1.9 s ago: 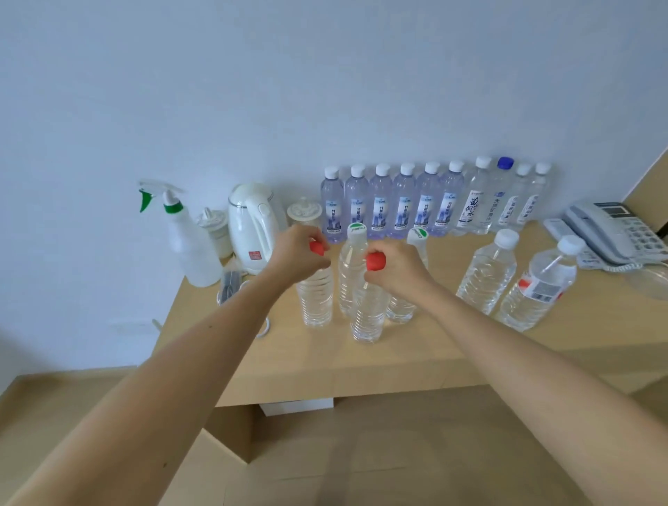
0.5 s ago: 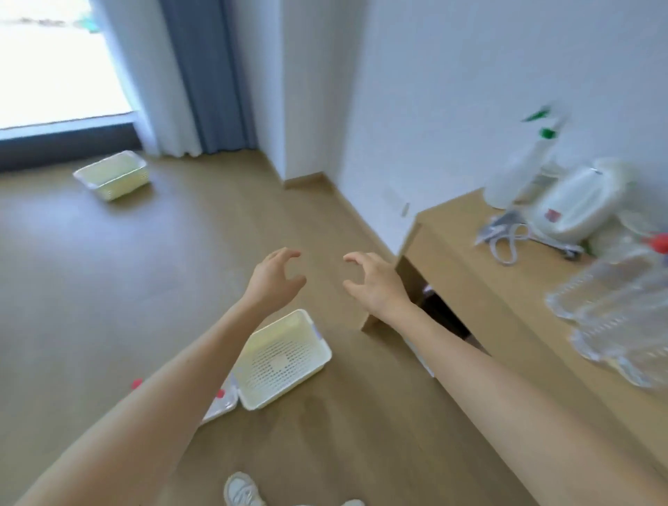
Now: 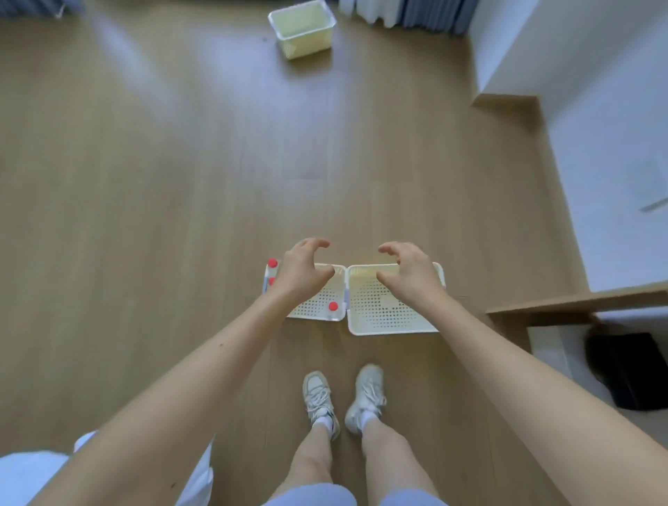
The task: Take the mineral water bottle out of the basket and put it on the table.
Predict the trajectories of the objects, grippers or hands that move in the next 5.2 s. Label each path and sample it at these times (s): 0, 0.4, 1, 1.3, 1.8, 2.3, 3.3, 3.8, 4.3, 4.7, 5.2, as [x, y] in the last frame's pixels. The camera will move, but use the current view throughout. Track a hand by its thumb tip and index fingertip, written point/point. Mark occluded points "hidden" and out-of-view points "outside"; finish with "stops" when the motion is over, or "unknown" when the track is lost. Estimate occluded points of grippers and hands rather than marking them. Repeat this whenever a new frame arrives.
red-capped bottle with red and white label: [271, 283] hidden hidden hidden [276, 284] [274, 264] hidden hidden hidden hidden hidden
clear bottle with white cap: hidden [292, 287] [292, 287] [291, 289] [294, 286] [318, 257] hidden hidden hidden hidden hidden
left hand: [329, 264]/[329, 241] [303, 275]/[300, 260] [286, 286]/[282, 269] [282, 286]/[286, 274] [273, 282]/[276, 275] [273, 261]/[283, 249] unknown
right hand: [380, 269]/[377, 246] [330, 271]/[325, 253] [287, 292]/[282, 275] [290, 291]/[283, 280] [296, 283]/[288, 278] [325, 257]/[319, 242] unknown

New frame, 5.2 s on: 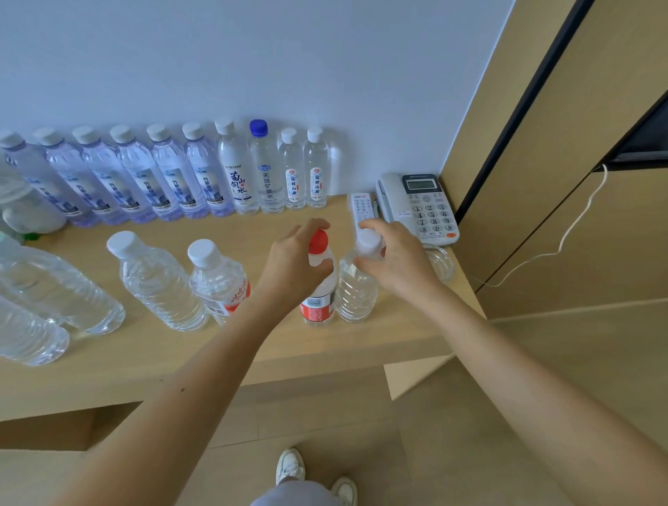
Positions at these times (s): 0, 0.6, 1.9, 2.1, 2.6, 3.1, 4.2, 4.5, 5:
clear ribbed bottle with red cap: outside outside outside outside outside outside hidden outside [239, 413]
clear bottle with white cap: outside outside outside outside outside outside hidden outside [318, 433]
left hand: [328, 258]/[329, 221] [132, 407]/[124, 343] unknown
right hand: [353, 258]/[357, 219] [171, 391]/[165, 344] unknown

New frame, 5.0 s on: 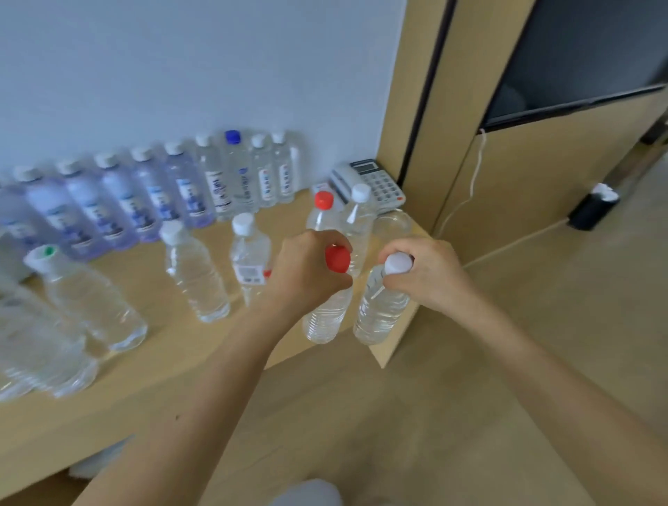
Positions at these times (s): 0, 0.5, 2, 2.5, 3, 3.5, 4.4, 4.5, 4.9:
clear ribbed bottle with red cap: [329, 303] [399, 244] [371, 246] stops
clear bottle with white cap: [382, 300] [435, 232] [411, 224] stops
left hand: [344, 277]/[350, 251] [421, 212]/[420, 192] [264, 362]/[239, 333] unknown
right hand: [386, 279]/[376, 262] [438, 213]/[430, 200] [288, 348]/[259, 332] unknown

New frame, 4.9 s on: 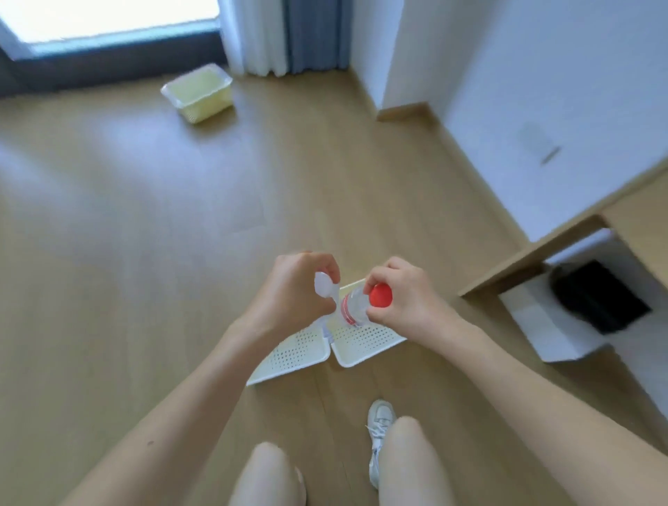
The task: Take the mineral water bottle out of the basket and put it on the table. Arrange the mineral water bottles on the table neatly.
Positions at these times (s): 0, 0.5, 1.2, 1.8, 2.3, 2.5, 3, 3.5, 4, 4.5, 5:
clear unlabeled bottle with white cap: [326, 295] hidden hidden hidden hidden hidden outside outside outside outside outside
small red-capped bottle with red label: [362, 305] outside outside outside hidden outside outside outside outside stops
right hand: [369, 306]/[361, 293] outside outside unknown

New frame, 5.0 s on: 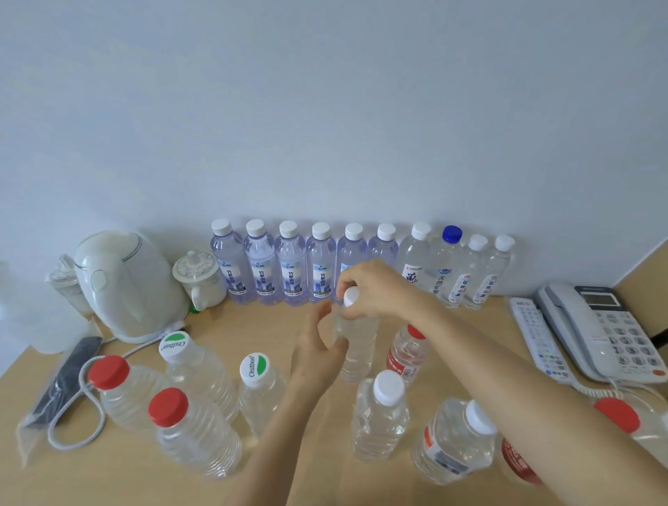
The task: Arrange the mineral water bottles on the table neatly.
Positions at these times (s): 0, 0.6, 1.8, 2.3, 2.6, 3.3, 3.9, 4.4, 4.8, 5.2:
clear unlabeled bottle with white cap: [355, 336] [330, 267] [290, 250] [258, 259] [232, 247] [203, 253] [221, 276] stops
left hand: [340, 339]/[332, 301] [358, 300]/[320, 291] [321, 270]/[308, 272] [269, 284]/[258, 237] [247, 262]/[230, 220] [195, 268]/[192, 246] [216, 311]/[226, 302] [214, 310]/[226, 301] [217, 308]/[236, 300] [288, 293]/[308, 281]
right hand: [344, 309]/[340, 297] [311, 239]/[331, 236] [282, 229]/[288, 216] [243, 218]/[249, 207] [188, 201]/[197, 184] [187, 220]/[189, 206] [199, 252]/[195, 244] [194, 255]/[189, 240] [228, 267]/[231, 251] [309, 285]/[302, 275]

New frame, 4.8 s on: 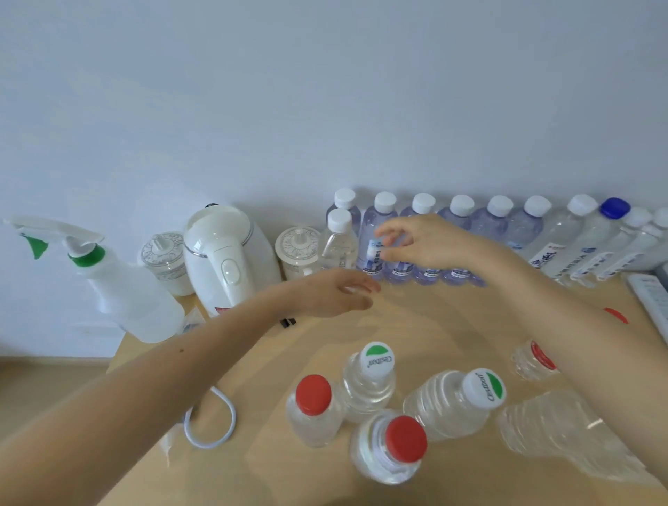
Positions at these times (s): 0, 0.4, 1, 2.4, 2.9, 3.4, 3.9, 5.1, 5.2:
clear unlabeled bottle with white cap: [553, 428] [553, 428] [553, 428] [558, 326] [565, 300] [477, 292] [393, 269] [380, 260] [380, 260]
left hand: [370, 301]/[381, 289] [503, 293]/[505, 274] [606, 413]/[575, 342] [583, 366]/[535, 318] [600, 332]/[537, 282] [495, 302]/[478, 255] [389, 281]/[382, 234] [394, 280]/[403, 258] [420, 272]/[426, 251]
right hand: [379, 253]/[370, 232] [505, 279]/[482, 264] [650, 400]/[607, 368] [624, 296]/[631, 277] [611, 265]/[607, 232] [476, 252]/[478, 225] [393, 244]/[384, 225] [407, 247]/[399, 217] [439, 248]/[428, 223]

